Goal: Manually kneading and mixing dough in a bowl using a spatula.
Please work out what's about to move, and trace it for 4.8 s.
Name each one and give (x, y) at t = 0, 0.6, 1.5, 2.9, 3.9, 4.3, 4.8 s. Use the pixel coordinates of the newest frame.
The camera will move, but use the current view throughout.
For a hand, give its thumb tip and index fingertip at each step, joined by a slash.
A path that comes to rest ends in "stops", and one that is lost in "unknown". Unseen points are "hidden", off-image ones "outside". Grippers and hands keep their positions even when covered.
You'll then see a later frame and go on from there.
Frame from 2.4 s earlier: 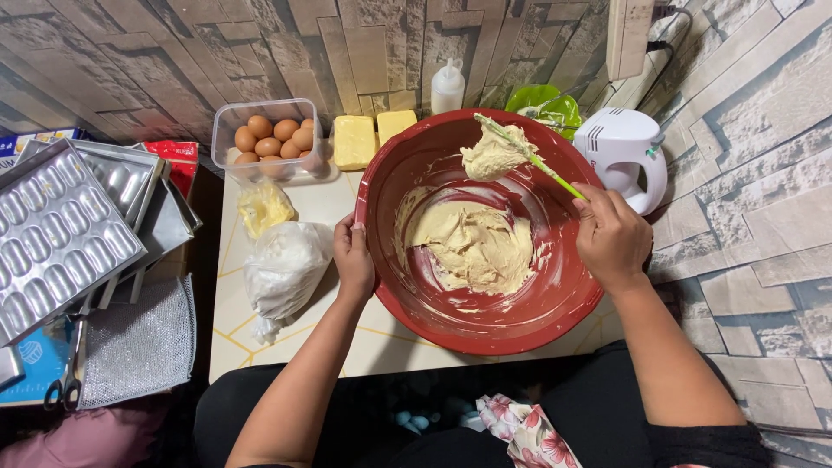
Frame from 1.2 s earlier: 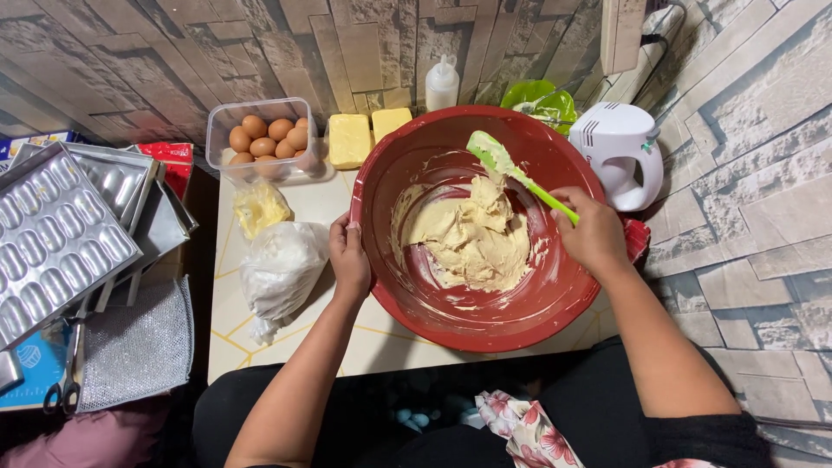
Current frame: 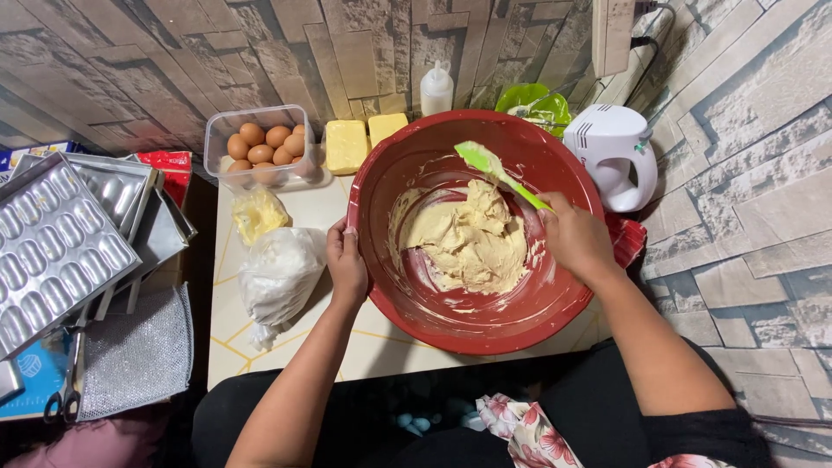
large red mixing bowl: (477, 231) (478, 232) (477, 233) (482, 231) (487, 256) stops
green spatula: (502, 175) (442, 259) (532, 214) (470, 291) (438, 279) (442, 249) (441, 229)
pale yellow dough: (471, 241) (473, 237) (468, 243) (462, 233) (460, 252) stops
left hand: (348, 230)/(350, 217) (348, 231)/(350, 217) (350, 228)/(348, 207) (352, 227)/(348, 202) (354, 266)/(345, 239) stops
right hand: (543, 214)/(537, 202) (489, 296)/(479, 288) (569, 239)/(565, 237) (522, 284)/(518, 287) (482, 283)/(475, 284) (491, 271)/(471, 266) (488, 276)/(468, 248)

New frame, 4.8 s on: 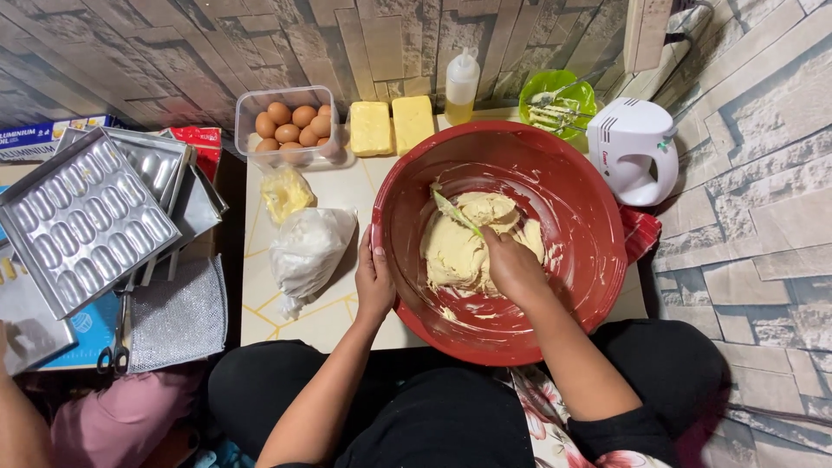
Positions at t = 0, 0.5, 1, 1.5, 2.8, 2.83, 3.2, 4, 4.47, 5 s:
green spatula: (459, 216) (446, 245) (443, 257) (463, 220) (441, 232) (441, 228) (489, 199) (470, 216) (459, 235) (448, 251)
right hand: (501, 263)/(483, 235) (487, 284)/(479, 275) (492, 302)/(476, 285) (489, 281)/(480, 258) (472, 274)/(461, 259) (472, 270)/(463, 254) (499, 248)/(498, 232) (496, 251)/(486, 233) (491, 262)/(478, 245) (486, 272)/(468, 258)

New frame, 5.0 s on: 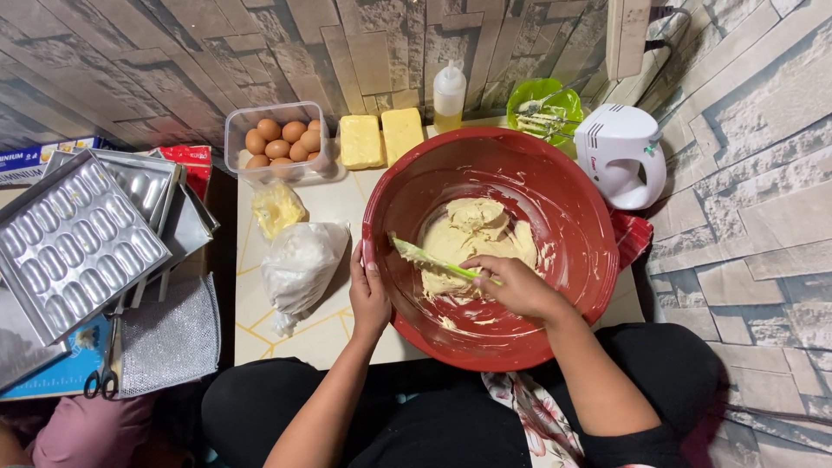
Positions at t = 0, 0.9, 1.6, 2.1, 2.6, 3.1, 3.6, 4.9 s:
green spatula: (439, 263) (442, 240) (474, 281) (460, 233) (441, 275) (454, 264) (443, 275) (448, 241)
pale yellow dough: (473, 244) (475, 245) (469, 256) (463, 266) (468, 261) stops
left hand: (365, 263)/(357, 238) (365, 262)/(357, 237) (363, 248)/(359, 224) (355, 253)/(348, 238) (373, 291)/(360, 265) (364, 237)/(360, 214) (355, 239)/(358, 218) (349, 239)/(358, 220)
right hand: (478, 282)/(461, 269) (468, 275)/(460, 265) (521, 306)/(502, 288) (489, 267)/(479, 247) (482, 299)/(470, 286) (503, 282)/(491, 270) (486, 287)/(480, 278) (486, 265)/(477, 251)

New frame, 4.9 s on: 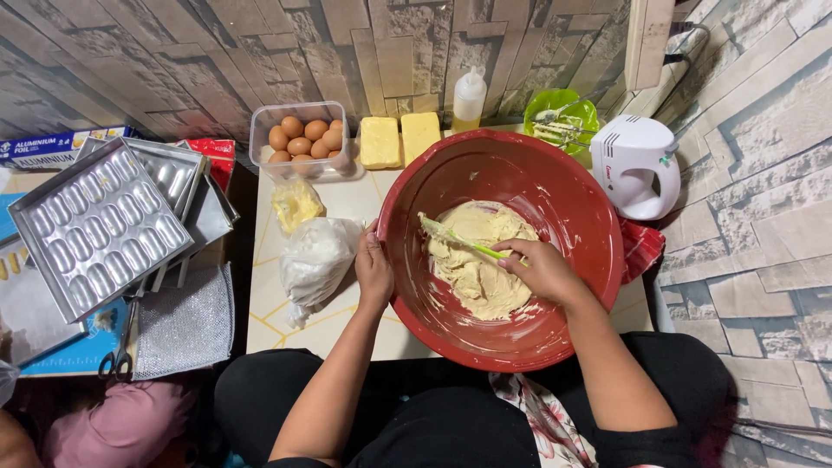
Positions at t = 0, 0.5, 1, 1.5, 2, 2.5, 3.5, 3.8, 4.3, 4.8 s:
green spatula: (463, 241) (473, 294) (458, 244) (478, 299) (478, 225) (481, 293) (444, 248) (470, 212) (439, 224) (468, 216)
pale yellow dough: (484, 257) (483, 254) (482, 256) (480, 252) (479, 258) (481, 253) (487, 247) (470, 250) (479, 239) (474, 239)
left hand: (367, 234)/(376, 217) (367, 234)/(378, 217) (366, 234)/(375, 217) (365, 234)/(376, 216) (365, 232)/(376, 215) (365, 233)/(376, 216) (369, 261)/(374, 243) (375, 277)/(371, 262) (364, 227)/(375, 221) (381, 272)/(387, 265)
right hand: (500, 266)/(491, 252) (514, 301)/(500, 287) (487, 273)/(476, 254) (520, 310)/(504, 297) (504, 261)/(495, 241) (520, 299)/(503, 288) (474, 289)/(465, 272) (496, 259)/(492, 245) (464, 270)/(457, 255) (492, 261)/(489, 246)

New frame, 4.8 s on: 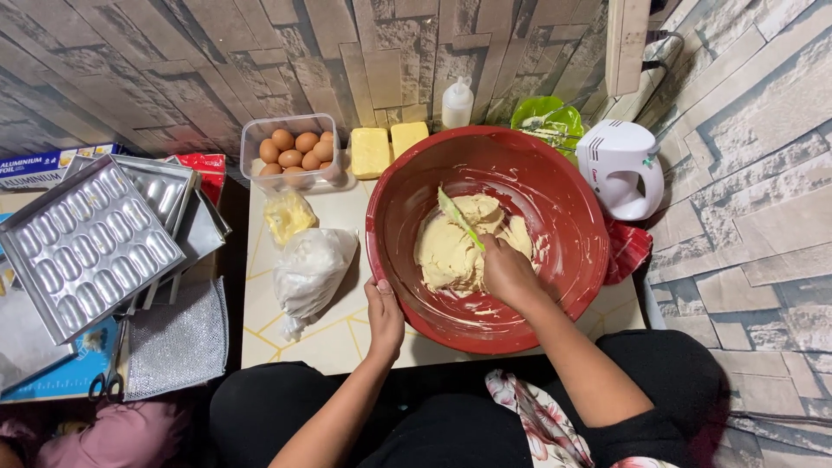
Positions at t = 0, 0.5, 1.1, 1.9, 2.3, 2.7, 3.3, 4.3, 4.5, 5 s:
green spatula: (462, 221) (454, 216) (445, 252) (447, 247) (455, 229) (438, 242) (468, 242) (470, 220) (467, 218) (487, 212)
left hand: (378, 279)/(383, 272) (361, 223)/(367, 212) (367, 251)/(367, 236) (366, 212)/(379, 207) (368, 258)/(372, 245) (367, 220)/(378, 213) (373, 261)/(384, 258) (378, 214)/(380, 205) stops
right hand: (487, 264)/(483, 250) (480, 256)/(472, 239) (479, 275)/(464, 262) (481, 278)/(466, 262) (479, 265)/(470, 248) (466, 275)/(455, 261) (505, 274)/(488, 257) (511, 238)/(496, 225) (508, 238)/(491, 225) (525, 241)/(512, 224)

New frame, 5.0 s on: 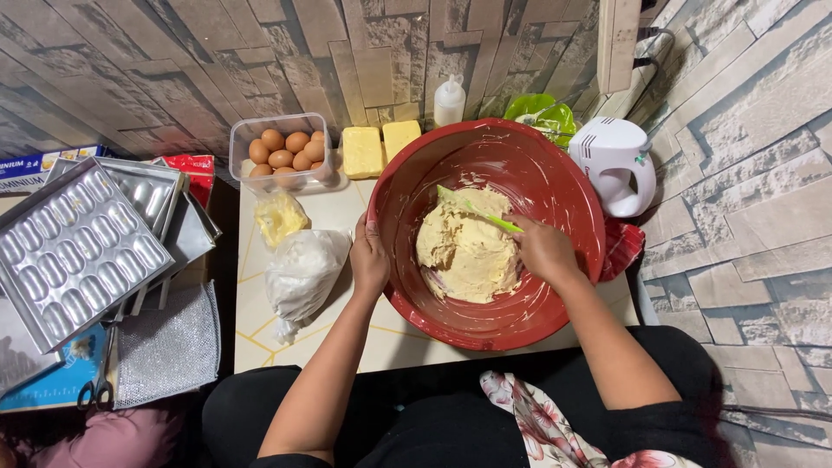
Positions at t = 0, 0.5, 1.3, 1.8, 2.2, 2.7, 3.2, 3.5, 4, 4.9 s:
green spatula: (480, 212) (489, 192) (512, 193) (470, 190) (475, 204) (496, 190) (482, 197) (490, 180) (449, 220) (452, 201)
right hand: (518, 240)/(505, 224) (524, 226)/(515, 209) (547, 251)/(537, 221) (506, 238)/(493, 213) (516, 251)/(498, 225) (526, 244)/(519, 217) (521, 256)/(509, 222) (535, 233)/(520, 204) (499, 237)/(477, 228) (496, 222)/(477, 209)

